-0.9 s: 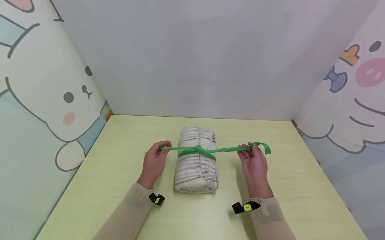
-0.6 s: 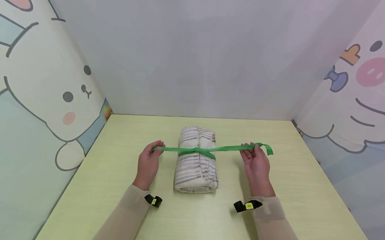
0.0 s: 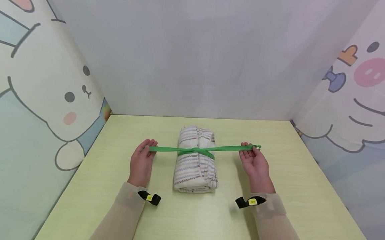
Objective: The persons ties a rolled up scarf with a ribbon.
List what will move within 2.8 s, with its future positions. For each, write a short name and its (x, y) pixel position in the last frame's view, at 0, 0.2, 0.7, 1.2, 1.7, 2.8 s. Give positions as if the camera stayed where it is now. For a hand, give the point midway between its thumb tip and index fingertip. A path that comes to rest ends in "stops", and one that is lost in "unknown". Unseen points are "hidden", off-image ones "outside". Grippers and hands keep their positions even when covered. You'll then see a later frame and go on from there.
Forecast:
left hand: (147, 143) (144, 143) (144, 143) (143, 146) (142, 145) (125, 147)
right hand: (255, 145) (257, 144) (264, 143) (265, 147) (266, 148) (272, 148)

